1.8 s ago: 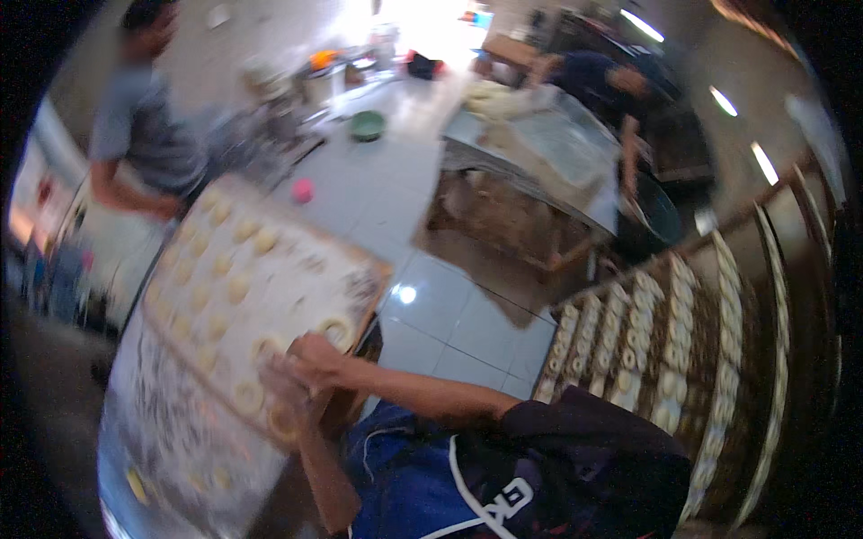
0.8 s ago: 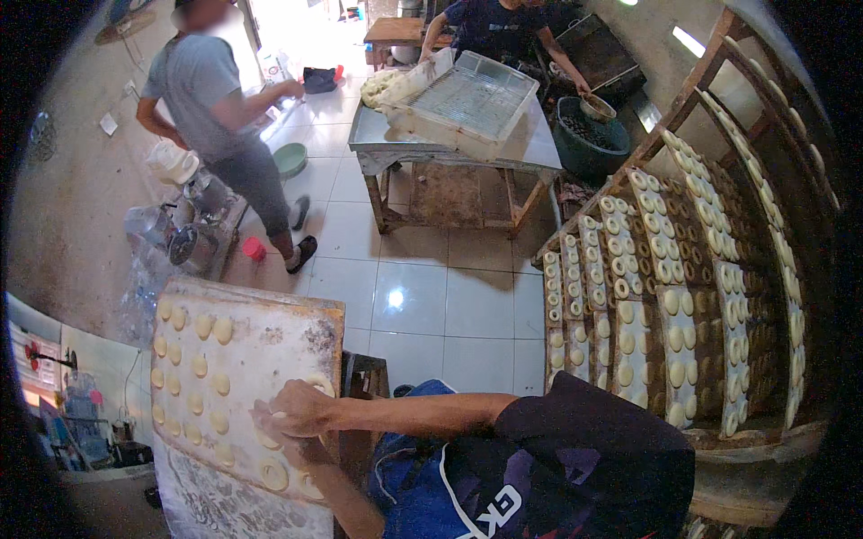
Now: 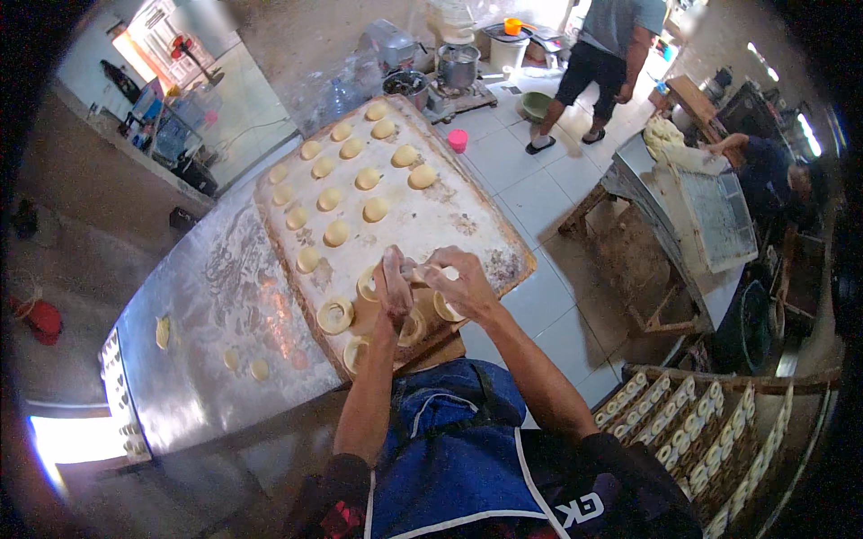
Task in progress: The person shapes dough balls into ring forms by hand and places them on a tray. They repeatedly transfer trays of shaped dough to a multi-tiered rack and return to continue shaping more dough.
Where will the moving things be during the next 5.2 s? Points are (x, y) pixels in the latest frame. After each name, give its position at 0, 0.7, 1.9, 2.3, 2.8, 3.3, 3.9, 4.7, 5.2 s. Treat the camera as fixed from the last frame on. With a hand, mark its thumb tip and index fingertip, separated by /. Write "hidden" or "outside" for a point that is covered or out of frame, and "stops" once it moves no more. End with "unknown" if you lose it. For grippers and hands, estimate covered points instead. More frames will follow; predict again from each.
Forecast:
pale dough piece: (411, 274) (388, 267) (376, 286) stops
pale dough piece: (422, 177) (422, 176) (267, 325) (292, 321) (299, 298) hidden hidden (398, 264) (484, 275)
left hand: (383, 249)/(404, 261) (396, 265)/(387, 256) (270, 343)/(262, 329) (295, 322)/(294, 308) (299, 283)/(305, 279) (325, 247)/(315, 237) (358, 232)/(351, 230) (430, 232)/(427, 241) (472, 244)/(472, 263)
right hand: (425, 270)/(434, 272) (431, 180)/(431, 166) (287, 325)/(291, 309) (290, 328)/(302, 303) (295, 312)/(306, 290) (327, 250)/(338, 248) (384, 250)/(382, 257) (403, 261)/(406, 251) (497, 280)/(496, 277)

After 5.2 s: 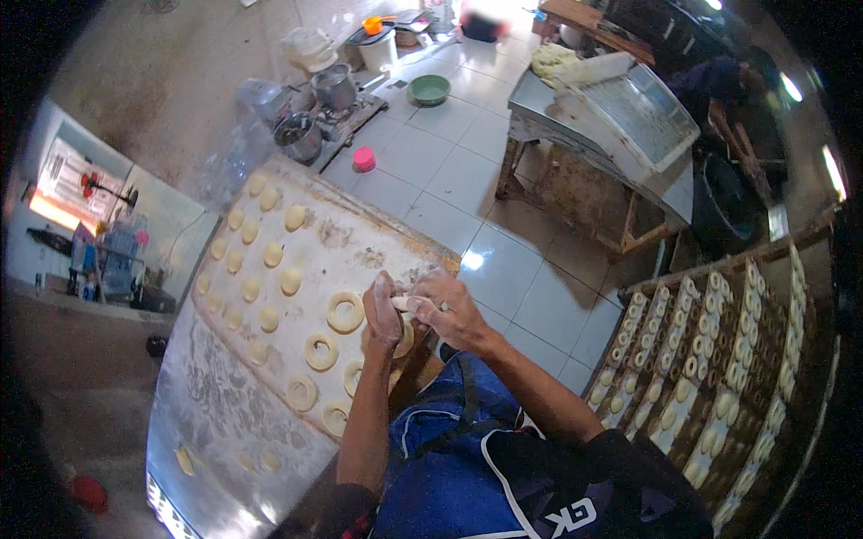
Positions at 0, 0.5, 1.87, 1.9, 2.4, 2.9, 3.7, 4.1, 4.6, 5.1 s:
pale dough piece: (403, 303) (416, 281) stops
pale dough piece: (270, 461) (270, 461) (294, 432) (295, 432) (299, 410) hidden hidden (359, 310) (378, 266) (372, 259)
left hand: (383, 276)/(393, 292) (405, 272)/(399, 267) (282, 447)/(283, 436) (284, 446)/(282, 434) (290, 421)/(278, 397) (294, 321)/(291, 309) (322, 311)/(317, 306) (338, 292)/(347, 302) (332, 261)/(350, 268) (353, 260)/(353, 253)
right hand: (414, 305)/(416, 300) (442, 290)/(453, 257) (286, 447)/(281, 426) (286, 446)/(279, 423) (284, 412)/(273, 386) (298, 329)/(312, 332) (317, 316)/(324, 312) (349, 298)/(361, 306) (371, 265)/(376, 263) (380, 255)/(378, 232)

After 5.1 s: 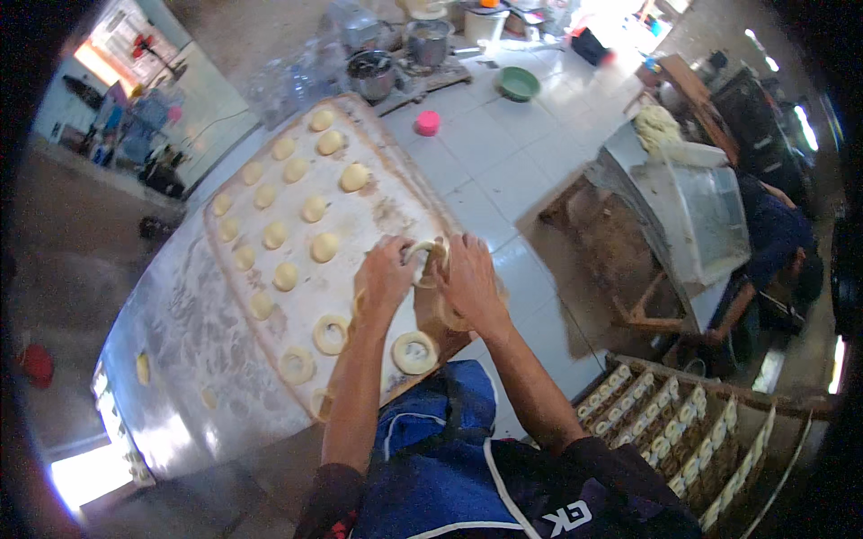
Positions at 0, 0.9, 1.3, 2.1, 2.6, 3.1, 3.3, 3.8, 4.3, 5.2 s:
pale dough piece: (324, 247) (243, 347) (233, 368) (233, 389) (252, 356) (299, 321) (328, 308) (355, 284) (378, 257) (399, 215)
pale dough piece: (285, 276) (234, 386) (231, 383) (228, 369) stops
left hand: (405, 253)/(406, 244) (236, 384)/(229, 379) (232, 388)/(227, 385) (235, 394)/(222, 373) (237, 344)/(244, 342) (272, 310)/(289, 309) (294, 289)/(309, 296) (325, 263)/(344, 270) (352, 234)/(369, 243) (379, 219)/(365, 207)
right hand: (435, 261)/(443, 236) (245, 351)/(240, 335) (233, 370)/(224, 356) (216, 376)/(220, 371) (239, 331)/(262, 353) (291, 304)/(316, 321) (318, 285)/(335, 309) (355, 259)/(380, 289) (384, 226)/(378, 263) (437, 222)/(437, 199)

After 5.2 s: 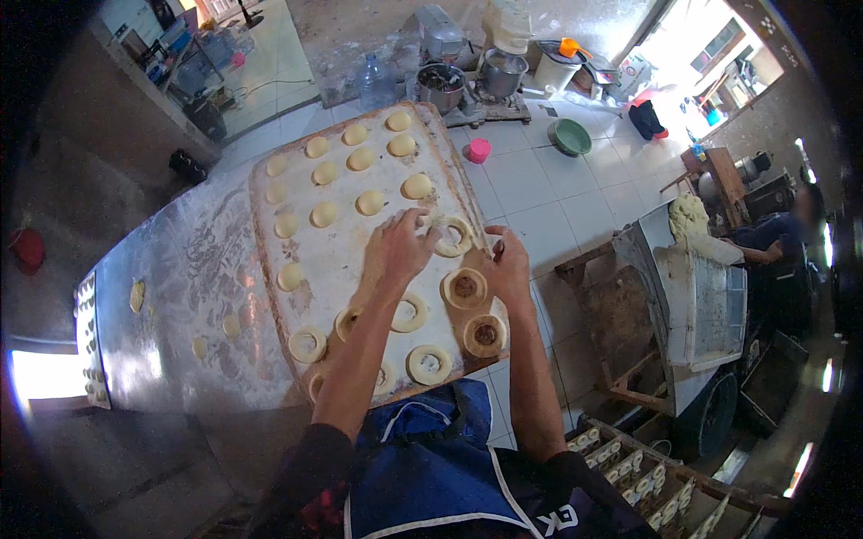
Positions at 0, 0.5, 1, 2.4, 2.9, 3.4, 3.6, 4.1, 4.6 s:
pale dough piece: (231, 325) (231, 325) (246, 318) (247, 329) (294, 313) (338, 305) (343, 295) (373, 283) (392, 277)
left hand: (431, 233)/(421, 218) (228, 354)/(227, 355) (248, 318)/(238, 313) (231, 331)/(230, 317) (266, 293)/(289, 293) (314, 279)/(330, 288) (316, 269)/(337, 282) (354, 257)/(364, 273) (367, 245)/(377, 258)
right hand: (482, 252)/(488, 231) (287, 342)/(280, 332) (273, 366)/(269, 358) (253, 294)/(255, 314) (287, 290)/(300, 312) (330, 287)/(345, 309) (347, 282)/(363, 305) (376, 265)/(391, 290) (394, 257)/(399, 278)

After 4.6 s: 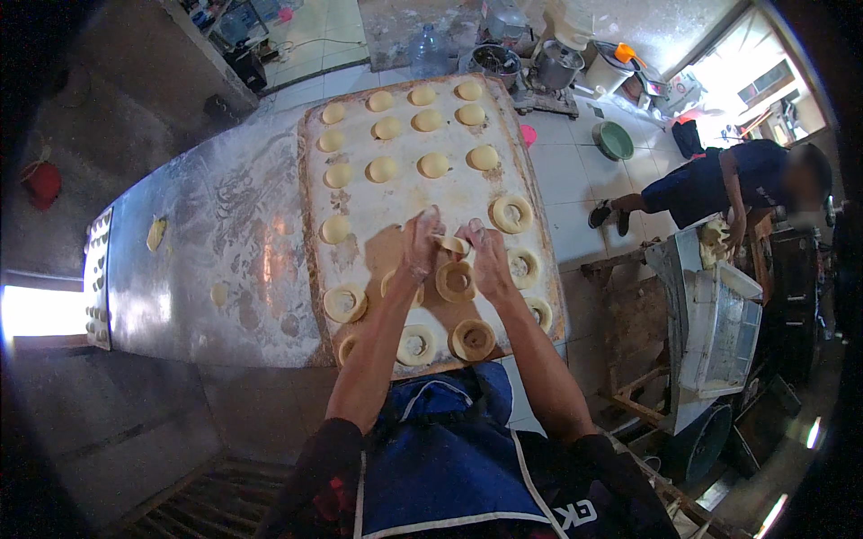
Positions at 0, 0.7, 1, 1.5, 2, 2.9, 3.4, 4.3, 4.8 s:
pale dough piece: (450, 244) (451, 221) stops
pale dough piece: (218, 292) (218, 292) (218, 292) (249, 300) (241, 302) (257, 282) hidden hidden (380, 259)
left hand: (427, 207)/(433, 223) (418, 217)/(411, 202) (221, 291)/(208, 288) (247, 299)/(255, 291) (237, 303)/(244, 297) (234, 267)/(246, 256) (274, 251)/(284, 244) (315, 252)/(326, 248) (352, 233)/(358, 231)
right hand: (461, 223)/(459, 246) (479, 279)/(487, 245) (494, 311)/(494, 292) (267, 312)/(257, 271) (244, 313)/(247, 296) (257, 267)/(263, 275) (279, 261)/(299, 281) (338, 261)/(354, 277) (382, 255)/(390, 262)

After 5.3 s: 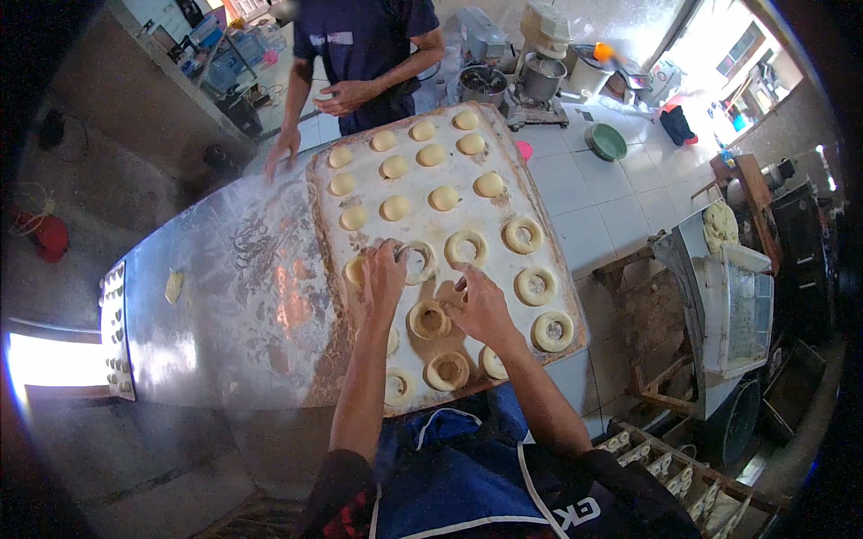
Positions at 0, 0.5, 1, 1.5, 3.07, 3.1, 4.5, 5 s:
pale dough piece: (356, 269) (358, 273) (306, 342) (289, 352) (355, 324) (357, 325) (374, 279) (378, 277)
left hand: (405, 253)/(396, 245) (282, 340)/(277, 334) (252, 412)/(252, 409) (290, 362)/(292, 353) (320, 307)/(344, 314) (327, 304)/(349, 310) (350, 272)/(345, 268) (362, 214)/(357, 208)
right hand: (449, 305)/(458, 269) (362, 268)/(368, 256) (310, 339)/(311, 325) (293, 357)/(292, 332) (354, 305)/(367, 325) (354, 307)/(370, 324) (400, 289)/(403, 249) (406, 211)/(408, 194)

